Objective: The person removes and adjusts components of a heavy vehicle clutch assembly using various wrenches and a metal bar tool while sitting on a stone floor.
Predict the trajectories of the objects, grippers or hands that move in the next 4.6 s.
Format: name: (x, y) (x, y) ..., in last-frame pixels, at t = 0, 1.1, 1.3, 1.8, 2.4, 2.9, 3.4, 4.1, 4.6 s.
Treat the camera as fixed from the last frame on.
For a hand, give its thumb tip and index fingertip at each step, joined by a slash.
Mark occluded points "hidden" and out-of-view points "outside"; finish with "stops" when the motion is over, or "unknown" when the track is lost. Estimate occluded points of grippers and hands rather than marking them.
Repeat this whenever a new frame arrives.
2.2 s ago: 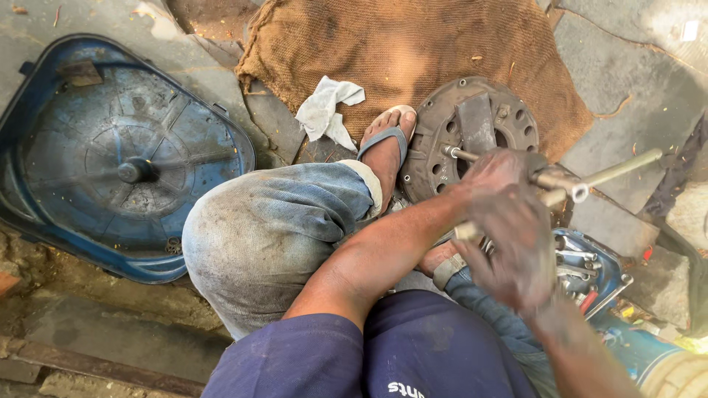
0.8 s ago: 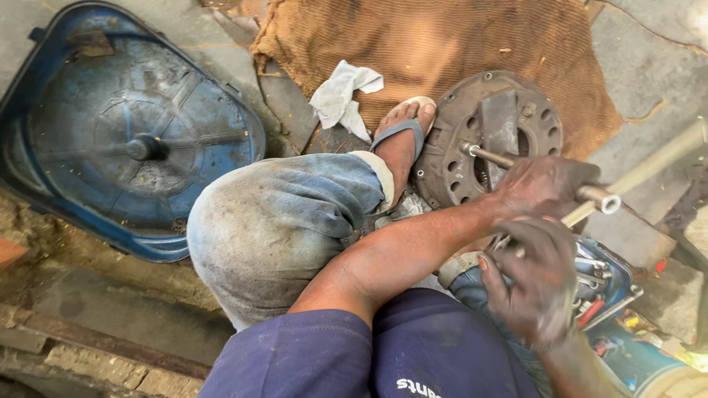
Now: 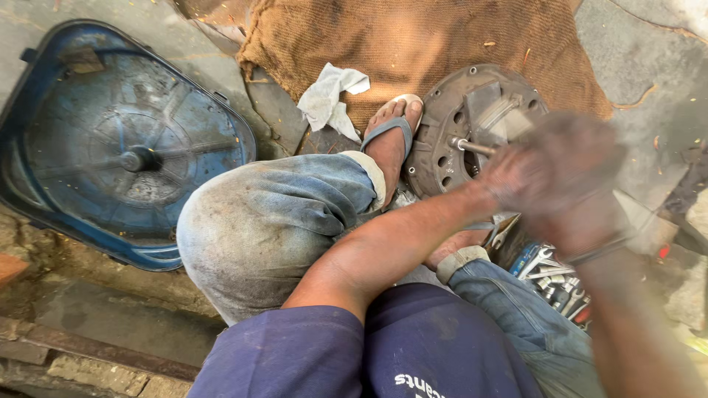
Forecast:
T-handle socket wrench: (542, 168) (560, 184) (574, 181) (568, 194) (554, 187) (566, 180) (573, 196) (563, 189) (556, 209)
left hand: (572, 197)/(570, 177) (556, 193)/(567, 182) (577, 189)/(569, 185) (564, 191)/(563, 185) (556, 195)/(566, 186) (572, 189)/(561, 186) (571, 211)/(564, 199) (552, 188)/(554, 186) (468, 179)/(476, 149)
right hand: (528, 168)/(535, 135) (561, 147)/(595, 121) (502, 233)/(509, 205) (617, 251)/(606, 243) (558, 139)/(593, 151) (523, 273)/(522, 247) (626, 161)/(607, 172) (582, 261)/(563, 250) (535, 199)/(547, 179)

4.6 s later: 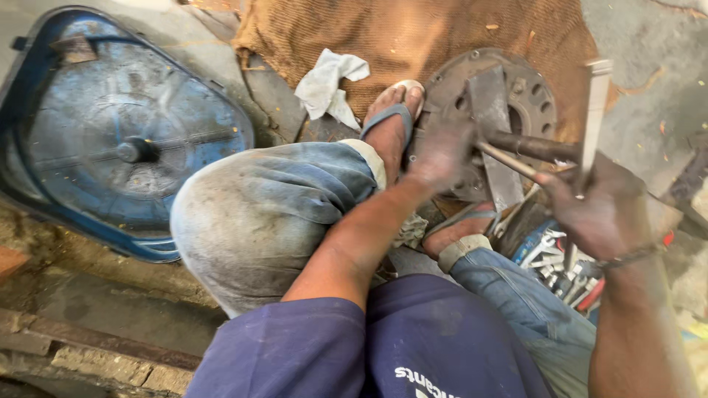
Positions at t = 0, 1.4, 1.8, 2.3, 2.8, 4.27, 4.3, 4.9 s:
T-handle socket wrench: (564, 186) (597, 258) (608, 265) (591, 257) (589, 239) (576, 230) stops
left hand: (472, 159)/(479, 127) (450, 155)/(450, 139) (456, 166)/(460, 150) (479, 172)/(485, 168) (469, 185)/(475, 170) (561, 221)/(577, 218) (561, 222)/(578, 219) (553, 221)/(572, 217)
right hand: (542, 176)/(554, 155) (604, 245)/(616, 274) (623, 251)/(611, 258) (605, 245)/(601, 259) (598, 224)/(598, 241) (577, 221)/(581, 229) stops

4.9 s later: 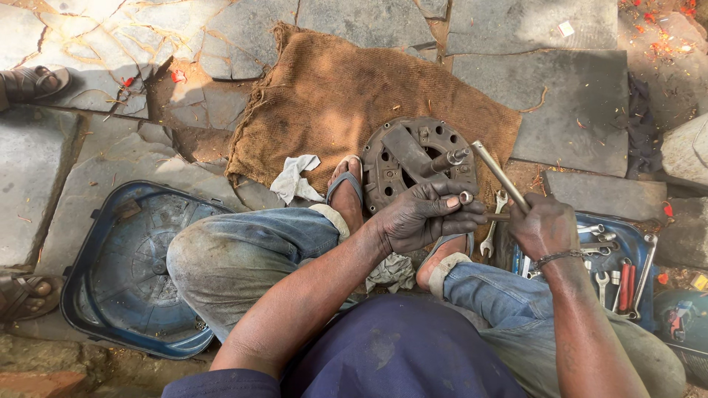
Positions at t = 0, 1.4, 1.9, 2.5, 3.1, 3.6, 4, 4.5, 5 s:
T-handle socket wrench: (518, 214) hidden (527, 230) (509, 228) (495, 226) (485, 226) (487, 236) (514, 238) (505, 247)
left hand: (455, 197)/(472, 191) (188, 317)/(178, 323) (101, 216)/(95, 217) (409, 146)/(399, 120) (480, 194)/(480, 176) (452, 217)/(450, 204) (466, 250)/(444, 247) (503, 272)/(493, 262) (533, 223)/(536, 223)

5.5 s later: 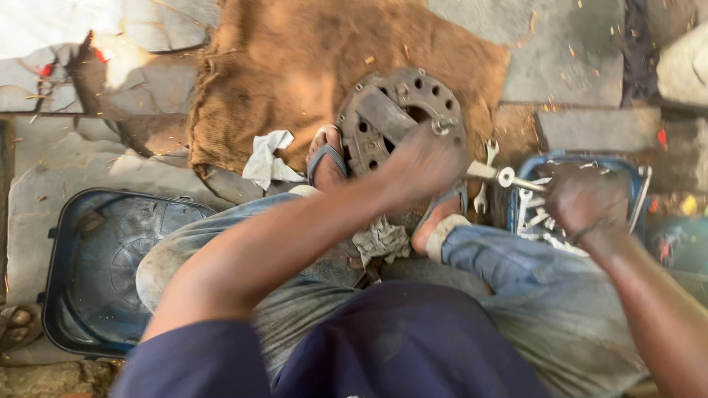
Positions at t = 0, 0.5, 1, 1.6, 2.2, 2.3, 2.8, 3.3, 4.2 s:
T-handle socket wrench: (496, 175) (501, 188) (479, 172) (480, 174) (496, 187) (499, 182) (477, 176) (487, 189) (481, 191)
left hand: (464, 153)/(454, 154) (501, 226)/(483, 200) (440, 175)/(435, 165) (466, 131)/(476, 112) (478, 238)/(471, 241) (488, 253)/(483, 246) (474, 134)/(476, 125) (502, 276)/(480, 234) (457, 229)/(436, 228)
right hand: (543, 192)/(550, 178) (490, 156)/(504, 143) (488, 151)/(491, 142) (484, 147)/(489, 147) (522, 130)/(584, 134) (518, 142)/(542, 129) (482, 155)/(485, 154) (488, 148)/(532, 137) (502, 146)/(579, 139)

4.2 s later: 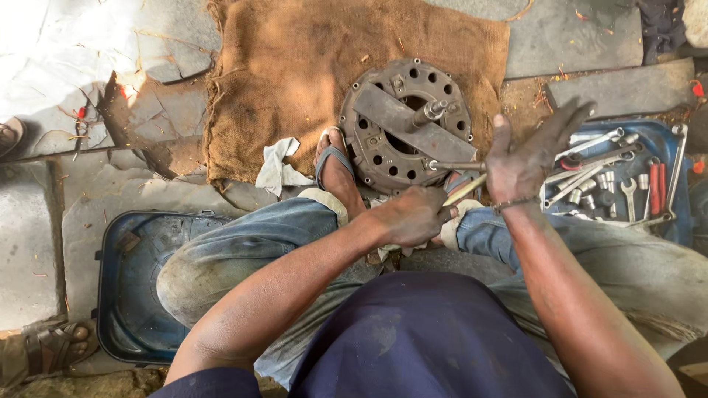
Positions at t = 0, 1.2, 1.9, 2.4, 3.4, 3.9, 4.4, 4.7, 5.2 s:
T-handle socket wrench: (481, 170) (484, 151) (479, 165) (465, 162) (482, 160) (479, 156) (482, 153) (455, 195) (469, 163)
left hand: (458, 211)/(439, 213) (485, 208)/(472, 207) (444, 208)/(443, 192) (463, 117)/(481, 83) (451, 128)/(476, 81) (464, 212)/(454, 206) (439, 121)/(464, 84) (436, 159)/(429, 159) (418, 150)/(414, 141)
right hand: (498, 121)/(581, 101) (487, 107)/(531, 68) (478, 132)/(487, 101) (467, 149)/(475, 121) (478, 142)/(491, 88) (487, 115)/(543, 74) (471, 151)/(479, 118) (491, 141)/(491, 135) (475, 157)/(501, 131)

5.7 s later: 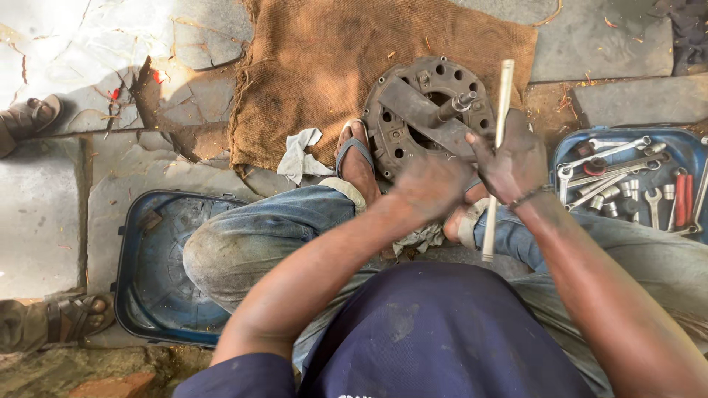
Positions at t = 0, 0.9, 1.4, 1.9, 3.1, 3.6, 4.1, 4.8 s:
T-handle socket wrench: (492, 163) (529, 153) (487, 148) (495, 145) (510, 147) (522, 153) (513, 150) (513, 164)
left hand: (465, 196)/(459, 175) (474, 152)/(471, 117) (438, 130)/(442, 121) (486, 177)/(479, 140) (466, 159)/(484, 111) (502, 213)/(482, 205) (479, 168)/(487, 126) (436, 212)/(422, 203)
right hand: (474, 134)/(497, 127) (547, 105)/(627, 78) (474, 126)/(480, 121) (495, 142)/(513, 119) (497, 138)/(521, 126) (528, 126)/(605, 90) (512, 134)/(519, 135) (504, 168)/(507, 149)

